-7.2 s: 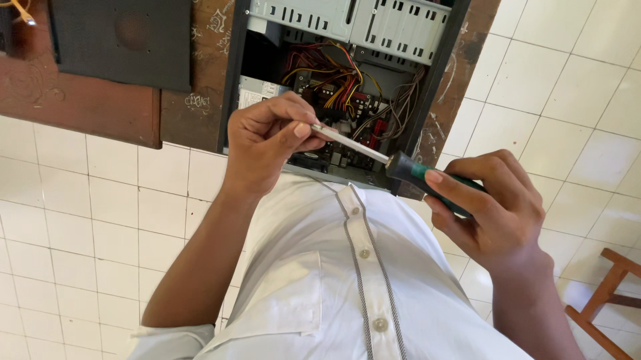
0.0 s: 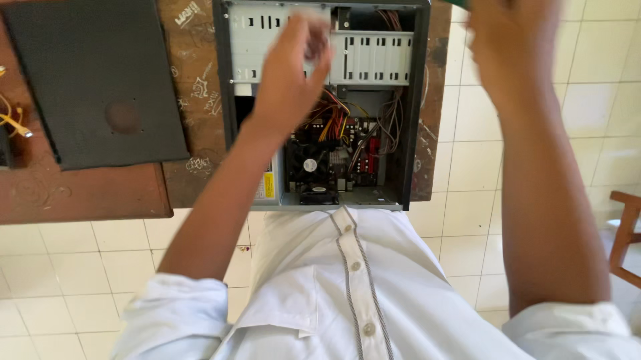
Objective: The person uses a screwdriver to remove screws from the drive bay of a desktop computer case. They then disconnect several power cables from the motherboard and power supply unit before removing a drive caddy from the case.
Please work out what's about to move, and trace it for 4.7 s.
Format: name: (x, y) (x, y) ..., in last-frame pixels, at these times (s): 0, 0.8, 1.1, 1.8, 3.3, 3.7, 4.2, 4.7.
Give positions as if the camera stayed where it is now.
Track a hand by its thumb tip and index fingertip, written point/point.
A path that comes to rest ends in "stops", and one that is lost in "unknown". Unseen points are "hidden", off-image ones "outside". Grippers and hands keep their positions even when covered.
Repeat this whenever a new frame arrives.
thick multicolored ATX power cable bundle: (335, 112) (335, 112) (318, 114) (320, 118) (248, 154) (256, 139) (279, 140) (287, 145)
yellow, red and black power cable with connectors: hidden hidden hidden (293, 175) (251, 140) (240, 149) (267, 151) (269, 163)
left hand: (342, 49)/(338, 32) (334, 161)/(330, 150) (322, 147)/(331, 121) (286, 193)/(288, 187) (266, 157)/(271, 152) (266, 140)/(268, 132) (287, 136)/(287, 127) (282, 153)/(290, 148)
right hand: (493, 19)/(501, 39) (404, 156)/(411, 151) (409, 156)/(412, 146) (329, 144)/(332, 121) (278, 185)/(276, 165) (301, 165)/(302, 143) (286, 175)/(280, 153) (323, 137)/(312, 146)

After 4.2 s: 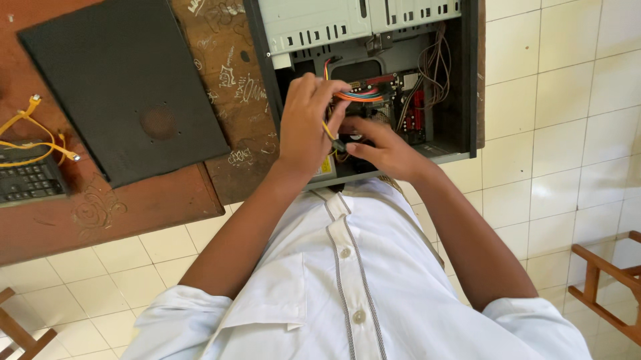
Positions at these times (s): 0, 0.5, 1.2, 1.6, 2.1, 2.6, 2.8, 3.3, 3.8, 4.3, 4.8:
thick multicolored ATX power cable bundle: (356, 96) (351, 108) (335, 97) (334, 105) (340, 99) (356, 86) (350, 83) (341, 76) (337, 68) stops
yellow, red and black power cable with connectors: (327, 120) (328, 134) (303, 143) (310, 142) (310, 139) (306, 142) (301, 143) (303, 138) stops
left hand: (346, 99)/(345, 89) (341, 119)/(347, 113) (315, 155)/(316, 160) (324, 144)/(332, 140) (342, 137)/(339, 129) (328, 137)/(324, 120) (318, 131)/(319, 124) stops
right hand: (345, 144)/(333, 123) (373, 97)/(360, 111) (367, 82)/(359, 84) (359, 94)/(346, 91) (365, 106)/(344, 114) (400, 90)/(411, 91) (395, 95)/(387, 74) (361, 92)/(358, 86) (350, 84)/(342, 73) (355, 87)/(346, 76) (351, 83)/(344, 73)

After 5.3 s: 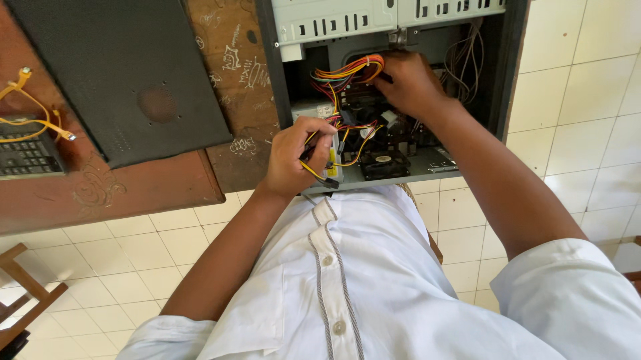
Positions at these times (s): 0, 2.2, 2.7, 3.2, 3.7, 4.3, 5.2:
thick multicolored ATX power cable bundle: (355, 66) (359, 81) (339, 91) (342, 84) (339, 93) (359, 70) (359, 70)
yellow, red and black power cable with connectors: (314, 143) (321, 140) (326, 137) (325, 132) (325, 137) (324, 137) (325, 129)
yellow, red and black SATA power adapter cable: hidden hidden hidden hidden hidden (364, 130) (430, 154)
left hand: (325, 137)/(331, 133) (327, 128)/(332, 124) (328, 126)/(333, 120) (327, 124)/(331, 120) (328, 122)/(333, 117) (315, 139)/(333, 117) (317, 138)/(321, 108)
right hand: (371, 80)/(364, 69) (372, 77)/(379, 72) (377, 84)/(366, 83) (369, 87)/(351, 73) (371, 86)/(364, 80) (389, 127)/(380, 118) (476, 178)/(465, 171)

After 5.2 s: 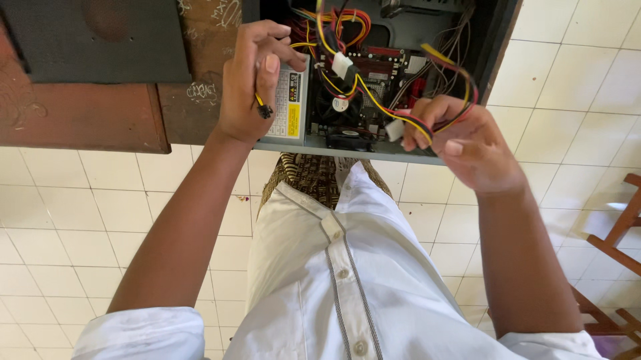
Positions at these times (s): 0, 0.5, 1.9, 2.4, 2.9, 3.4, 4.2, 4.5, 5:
yellow, red and black power cable with connectors: (285, 55) (303, 77) (261, 101) (234, 101) (244, 101) (205, 111) (210, 117) (210, 115) (224, 132)
yellow, red and black SATA power adapter cable: (396, 113) (376, 121) (372, 123) (370, 120) (339, 111) (344, 89) (379, 174) (381, 192) (406, 169)
left hand: (273, 59)/(287, 32) (314, 73)/(325, 71) (214, 85)/(261, 120) (222, 74)/(244, 87) (237, 89)/(258, 79) (173, 79)/(201, 61) (174, 81)/(215, 94) (174, 98)/(212, 101) (190, 118)/(220, 117)
right hand: (439, 146)/(428, 140) (424, 170)/(383, 132) (435, 119)/(425, 117) (441, 67)/(420, 55) (399, 51)/(375, 47) (429, 56)/(426, 32) (483, 219)/(475, 185) (440, 301)/(435, 279) (510, 176)/(512, 154)

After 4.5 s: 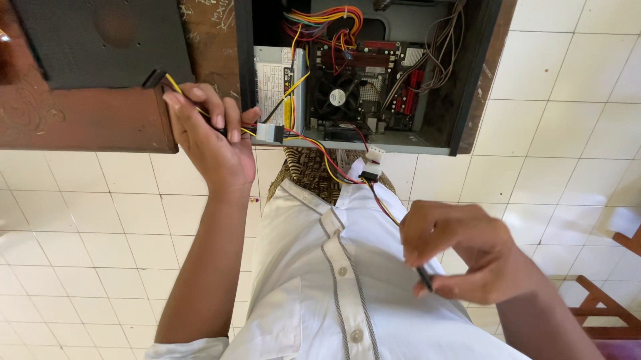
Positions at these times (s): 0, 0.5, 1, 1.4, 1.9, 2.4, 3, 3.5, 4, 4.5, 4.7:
yellow, red and black power cable with connectors: (205, 113) (218, 128) (298, 105) (391, 82) (336, 110) (259, 98) (267, 99) (279, 105) stops
yellow, red and black SATA power adapter cable: (367, 180) (392, 157) (346, 134) (363, 112) (372, 148) (356, 108) (355, 98) (358, 99) (358, 98) (358, 97) (352, 98)
left hand: (171, 97)/(207, 99) (184, 114)/(214, 114) (220, 111)/(244, 67) (265, 73)/(291, 74) (325, 78)/(335, 95) (245, 67)/(246, 55) (263, 68)/(268, 69) (268, 64)/(272, 70) (267, 62)/(271, 71) (280, 77)/(288, 76) (278, 76)/(285, 72)
right hand: (425, 284)/(419, 262) (492, 159)/(494, 138) (318, 131)/(314, 121) (374, 101)/(363, 87) (352, 129)/(337, 120) (385, 108)/(387, 73) (384, 34)/(375, 32) (389, 35)/(389, 29) (392, 40)/(400, 28) outside (373, 5)/(383, 19)

